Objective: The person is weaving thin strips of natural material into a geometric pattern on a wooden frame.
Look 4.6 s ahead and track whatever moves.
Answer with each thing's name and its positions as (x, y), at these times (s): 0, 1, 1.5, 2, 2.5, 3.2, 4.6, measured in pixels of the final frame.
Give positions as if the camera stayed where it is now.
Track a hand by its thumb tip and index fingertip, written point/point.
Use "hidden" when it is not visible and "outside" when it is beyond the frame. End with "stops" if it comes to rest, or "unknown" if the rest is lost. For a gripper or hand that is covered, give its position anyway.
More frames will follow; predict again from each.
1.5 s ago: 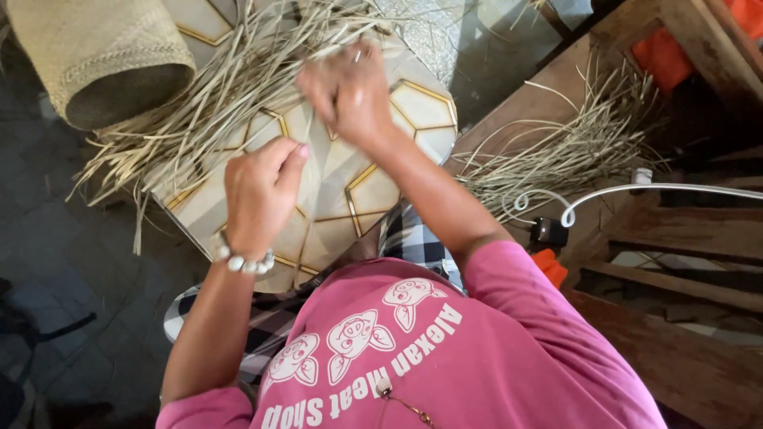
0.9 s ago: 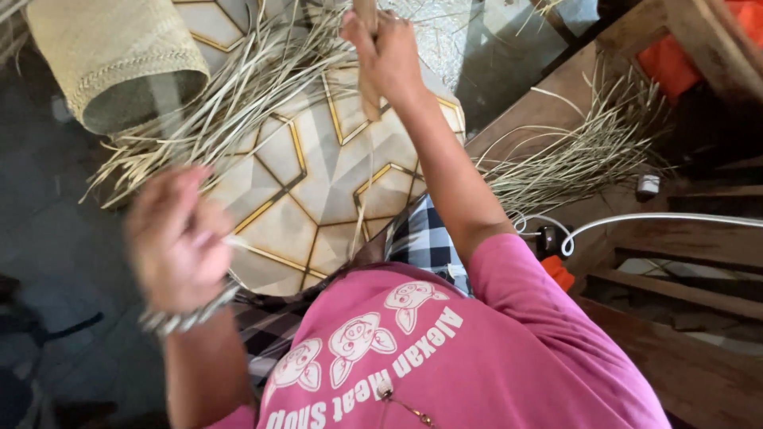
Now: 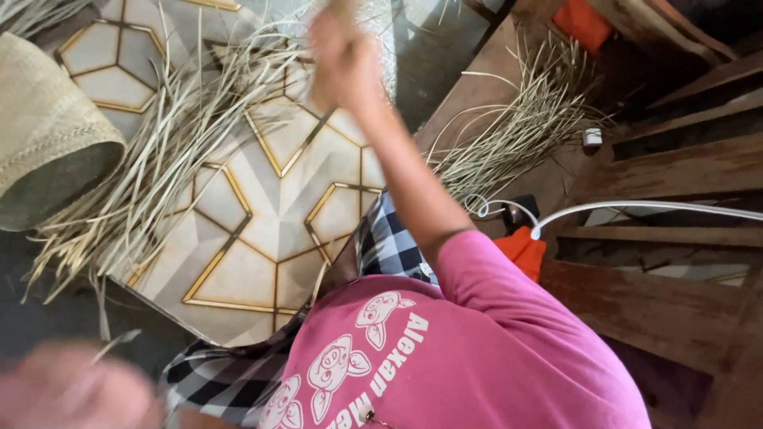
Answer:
flat wooden scraper stick: (333, 50) (285, 130) (268, 152) (284, 184) (372, 82) hidden (282, 188)
thin dried straw strip: (114, 346) (224, 205) (242, 218) (234, 239) (226, 182) hidden hidden
left hand: (33, 364)/(13, 390) (198, 231)/(208, 231) (236, 251)/(235, 249) (224, 239)/(225, 253) (137, 244)/(146, 278) (175, 201)/(150, 177) (229, 220)/(235, 227)
right hand: (331, 44)/(321, 49) (268, 140)/(257, 97) (233, 139)/(256, 147) (244, 178)/(247, 176) (370, 59)/(361, 66) unknown

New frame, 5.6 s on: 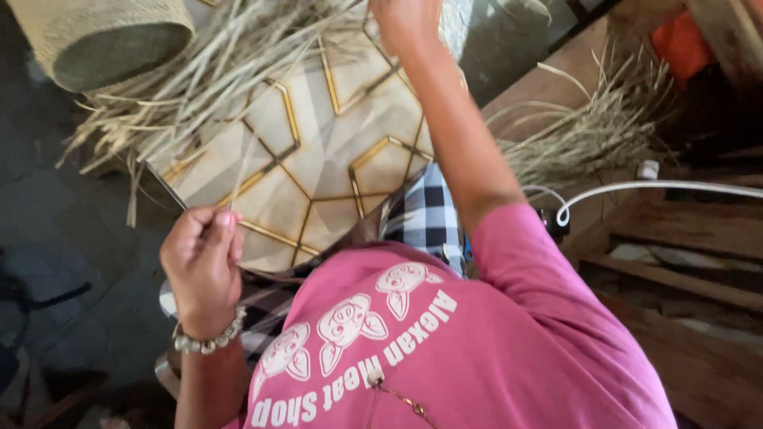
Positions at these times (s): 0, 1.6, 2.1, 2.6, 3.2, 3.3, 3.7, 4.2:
flat wooden scraper stick: hidden (247, 182) (259, 171) (301, 115) (342, 60) (399, 4) (380, 70) (342, 36)
thin dried straw strip: (244, 161) (233, 193) (258, 184) (235, 154) (297, 174) (304, 186) (269, 196) (277, 160)
left hand: (231, 218)/(241, 236) (252, 196)/(247, 191) (264, 199)/(276, 202) (233, 216)/(253, 217) (278, 239)/(295, 250) (265, 276)/(280, 281) (248, 225)/(256, 220) (252, 218)/(254, 222)
right hand: (358, 0)/(337, 15) (235, 192)/(266, 177) (243, 170)/(272, 162) unknown

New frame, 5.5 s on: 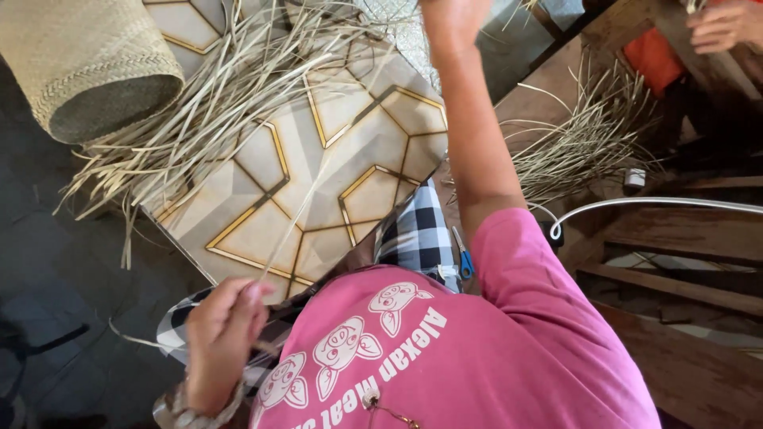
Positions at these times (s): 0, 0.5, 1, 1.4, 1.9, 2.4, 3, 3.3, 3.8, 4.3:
flat wooden scraper stick: hidden (322, 203) (321, 189) (321, 178) (473, 16) (363, 191) (357, 191) (324, 236) (490, 66) (371, 154)
thin dried straw strip: (304, 203) (295, 219) (326, 184) (304, 218) (193, 391) (160, 299) (231, 222) (321, 252) (294, 183) (306, 180)
left hand: (250, 289)/(268, 292) (283, 227)/(296, 237) (258, 281)/(267, 287) (297, 237)/(301, 237) (133, 365)/(184, 375) (57, 303)/(69, 301) (163, 278)/(176, 285) (295, 264)/(294, 249) (246, 232)/(255, 233) (282, 208)/(281, 204)

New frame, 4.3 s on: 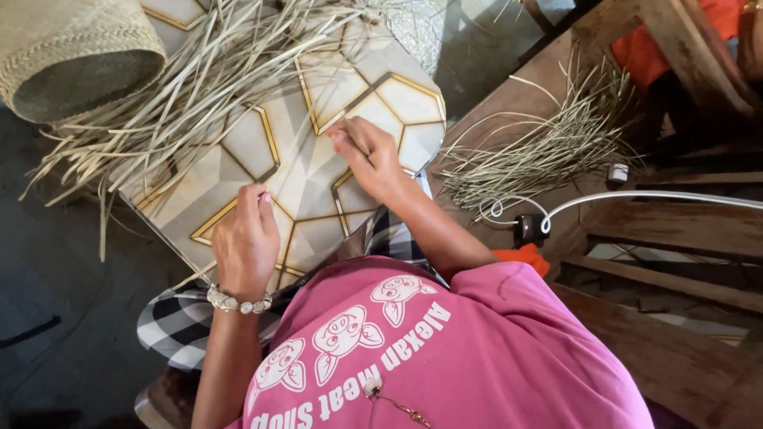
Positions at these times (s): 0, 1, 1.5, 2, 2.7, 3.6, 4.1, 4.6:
flat wooden scraper stick: (361, 143) outside (325, 227) outside (319, 116) (272, 207) (328, 64) (386, 91)
thin dried straw strip: (292, 169) (316, 191) (287, 217) (315, 191) (300, 183) (252, 224) (277, 191) (276, 164)
left hand: (266, 198)/(265, 193) (286, 273)/(296, 275) (289, 206)/(296, 202) (285, 264)/(294, 278) (289, 230)/(293, 231) (250, 229)/(251, 238) (248, 255)/(262, 259) (252, 220)/(265, 227)
right hand: (334, 136)/(329, 133) outside/(368, 9) (280, 227)/(271, 200) outside (300, 113)/(304, 102) (240, 217)/(253, 206) (313, 59)/(336, 86) (434, 60)/(407, 56)

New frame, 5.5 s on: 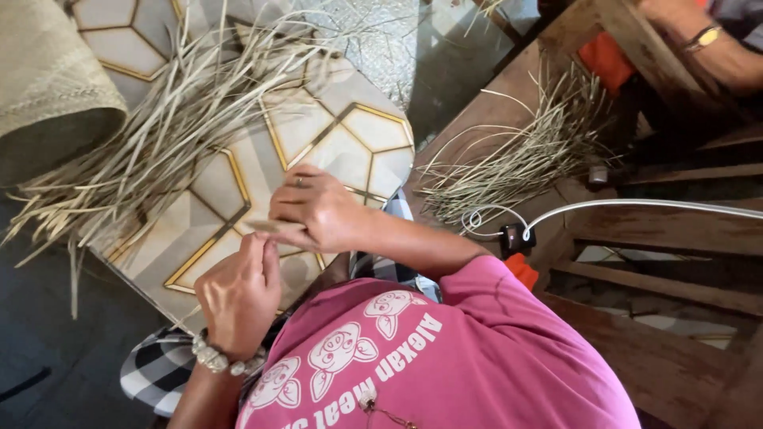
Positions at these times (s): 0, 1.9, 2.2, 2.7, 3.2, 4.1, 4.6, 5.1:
flat wooden scraper stick: (284, 229) (242, 227) (227, 262) (289, 79) (351, 24) (302, 209) (359, 35) (222, 216)
thin dried straw strip: (262, 236) (217, 244) (234, 235) (258, 222) (229, 212) (288, 225) (289, 195) (218, 249)
left hand: (268, 241)/(271, 240) (218, 258)/(222, 269) (235, 263)/(233, 279) (233, 305)/(240, 294) (193, 278)/(195, 250) (285, 228)/(290, 250) (239, 296)/(243, 287) (217, 267)/(224, 262)
right hand: (260, 233)/(267, 221) (230, 251)/(212, 214) (230, 266)/(214, 234) (274, 74)/(267, 66) (338, 78)/(333, 74) (302, 215)/(312, 205) (352, 45)/(350, 52) (214, 227)/(210, 223)

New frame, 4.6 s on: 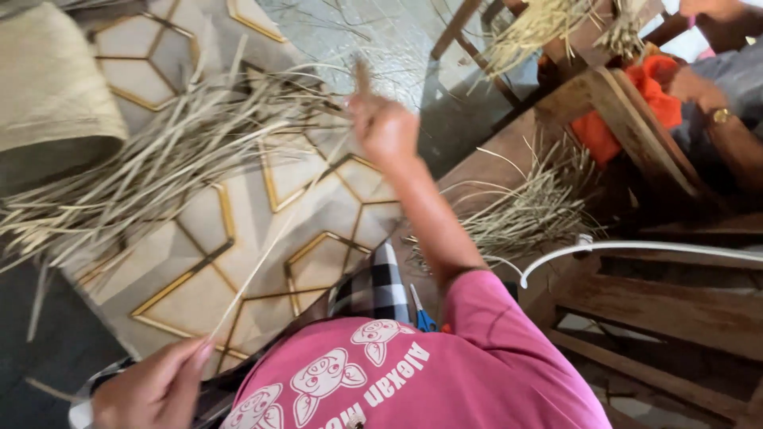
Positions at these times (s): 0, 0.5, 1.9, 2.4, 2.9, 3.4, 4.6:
flat wooden scraper stick: (364, 98) (201, 264) (263, 221) (262, 233) (397, 130) (393, 78) (321, 200)
thin dried straw strip: (274, 244) (191, 296) (231, 257) (222, 275) (110, 377) (106, 293) hidden
left hand: (205, 347)/(211, 336) (188, 313)/(196, 307) (216, 294)/(239, 302) (214, 296)/(220, 288) (90, 353)/(102, 338) (99, 312)/(118, 287) (154, 264)/(164, 244)
right hand: (356, 106)/(354, 111) (190, 277)/(188, 270) (256, 193)/(275, 198) (248, 249)/(243, 243) (382, 125)/(375, 137) (375, 72)/(373, 98) (300, 197)/(295, 193)

